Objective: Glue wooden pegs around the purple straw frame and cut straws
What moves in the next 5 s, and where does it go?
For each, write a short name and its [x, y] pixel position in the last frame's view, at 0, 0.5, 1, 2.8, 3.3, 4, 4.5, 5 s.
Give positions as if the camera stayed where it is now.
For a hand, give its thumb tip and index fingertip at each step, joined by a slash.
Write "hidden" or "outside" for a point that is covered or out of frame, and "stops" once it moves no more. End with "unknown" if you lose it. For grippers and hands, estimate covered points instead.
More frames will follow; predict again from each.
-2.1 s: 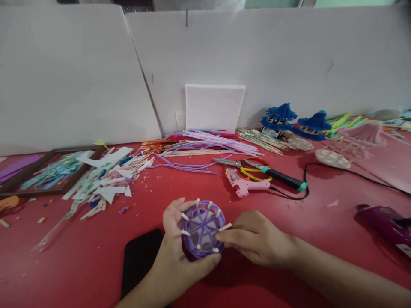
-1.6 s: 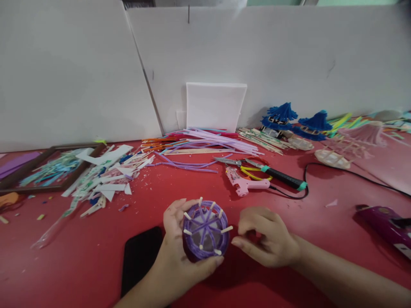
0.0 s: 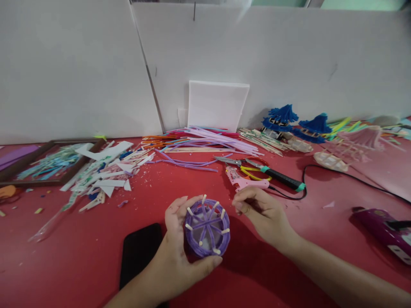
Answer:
round purple frame with wooden pegs: [207, 228] [208, 233] [209, 236] [208, 227] [206, 228] [204, 221] [201, 213] [198, 214]
pink hot glue gun: [244, 181] [244, 181] [244, 181] hidden [297, 174] stops
left hand: [216, 255]/[200, 203] [211, 261]/[190, 201] [212, 262]/[191, 202] [220, 266]/[190, 202] [195, 250]/[189, 201] [199, 241]/[187, 206] [186, 226]/[177, 203] unknown
right hand: [236, 201]/[237, 204] [216, 199]/[213, 196] [205, 208]/[201, 210] unknown

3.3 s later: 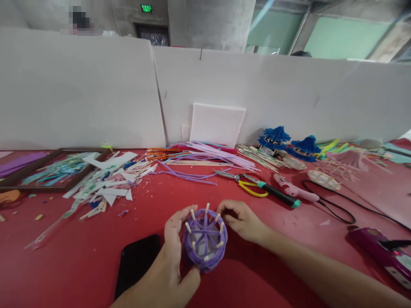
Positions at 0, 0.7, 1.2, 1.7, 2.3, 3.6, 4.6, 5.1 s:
round purple frame with wooden pegs: [205, 239] [205, 232] [201, 223] [198, 224] [201, 222] [199, 223] [203, 225] [202, 227]
left hand: [194, 262]/[191, 210] [199, 252]/[189, 214] [186, 236]/[179, 212] unknown
right hand: [226, 217]/[219, 218] [224, 217]/[222, 219] [223, 227]/[216, 221] [214, 237]/[208, 228] [213, 243]/[205, 236] [220, 232]/[221, 235] [217, 236]/[214, 228] [218, 233]/[213, 230]

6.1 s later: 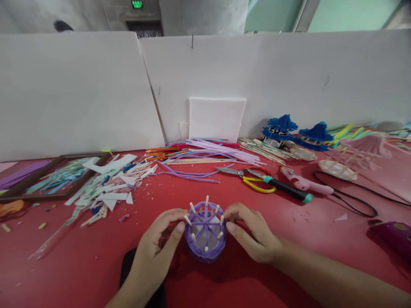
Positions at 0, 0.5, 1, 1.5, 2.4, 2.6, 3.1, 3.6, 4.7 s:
left hand: [183, 222]/[188, 219] [184, 225]/[191, 225] [182, 224]/[177, 214] [178, 227]/[175, 214] [183, 232]/[179, 217] [189, 232]/[186, 223] [191, 231]/[189, 217] [193, 230]/[188, 215] [189, 228]/[179, 206]
right hand: [230, 223]/[224, 222] [226, 228]/[221, 227] [226, 228]/[220, 228] [225, 222]/[222, 222] [220, 224]/[225, 239] [221, 219]/[227, 236] [216, 212]/[223, 230] [218, 215]/[224, 227] [219, 216]/[212, 211]

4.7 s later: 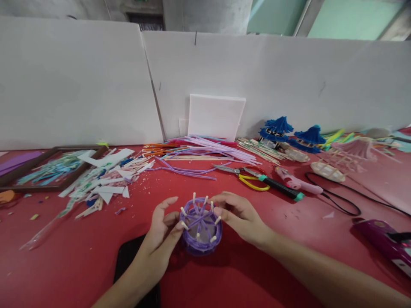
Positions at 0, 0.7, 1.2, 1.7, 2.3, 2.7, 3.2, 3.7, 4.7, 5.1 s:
round purple frame with wooden pegs: [201, 226] [202, 226] [202, 227] [202, 227] [202, 228] [202, 228] [202, 228] [202, 228] [259, 217] [232, 218]
left hand: [185, 221]/[176, 200] [188, 220]/[178, 201] [186, 220]/[177, 206] [177, 217]/[178, 210] [172, 219]/[174, 208] [168, 230]/[172, 204] [173, 225]/[179, 199] [178, 203]/[195, 205] [239, 229]/[248, 206] [186, 205]/[180, 185]
right hand: [214, 210]/[208, 206] [215, 210]/[215, 216] [216, 212]/[214, 214] [225, 213]/[221, 208] [222, 213]/[217, 210] [226, 196]/[227, 194] [231, 184]/[229, 185] [231, 186]/[230, 196] [254, 199]/[244, 200] unknown

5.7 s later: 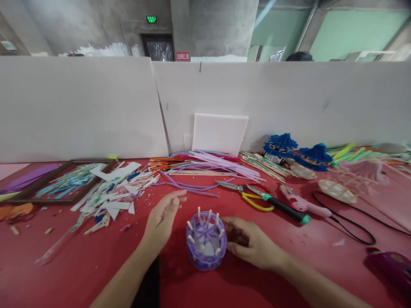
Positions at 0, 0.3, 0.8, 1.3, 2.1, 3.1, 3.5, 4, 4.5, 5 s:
round purple frame with wooden pegs: [206, 241] [204, 239] [204, 239] [204, 239] [210, 253] [208, 270] [207, 279] [208, 278] [209, 274] [211, 271]
left hand: [179, 198]/[184, 193] [172, 206]/[186, 204] [175, 223]/[196, 210] [190, 222]/[205, 221] [194, 234]/[205, 226] [202, 232]/[203, 233] [204, 249]/[206, 246] [203, 252]/[204, 248] [202, 250]/[205, 247] [202, 248]/[205, 248]
right hand: [228, 246]/[218, 228] [228, 223]/[223, 223] [225, 221]/[223, 226] [225, 215]/[223, 220] [226, 218]/[225, 222] [213, 243]/[209, 243] [213, 251]/[211, 247] [211, 251]/[212, 246] [211, 246]/[210, 241] [210, 240]/[210, 238]

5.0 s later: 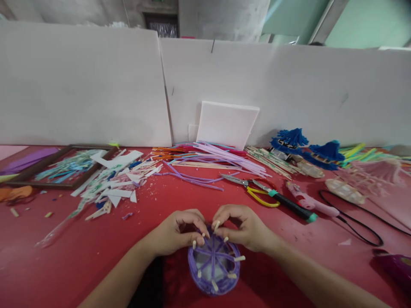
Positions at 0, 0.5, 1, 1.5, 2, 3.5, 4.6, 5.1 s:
round purple frame with wooden pegs: [214, 263] [213, 248] [212, 245] [212, 246] [213, 244] [206, 229] [203, 246] [204, 245]
left hand: [207, 241]/[209, 240] [204, 232]/[204, 227] [203, 228]/[205, 228] [204, 225]/[206, 229] [203, 225]/[203, 227] [185, 214]/[195, 201] [198, 220]/[197, 221] [199, 221]/[196, 223]
right hand: [215, 233]/[215, 230] [223, 220]/[215, 215] [221, 222]/[217, 224] [220, 219]/[218, 227] [222, 218]/[214, 213] [223, 213]/[220, 214] [217, 216]/[213, 221] [217, 215]/[213, 220]

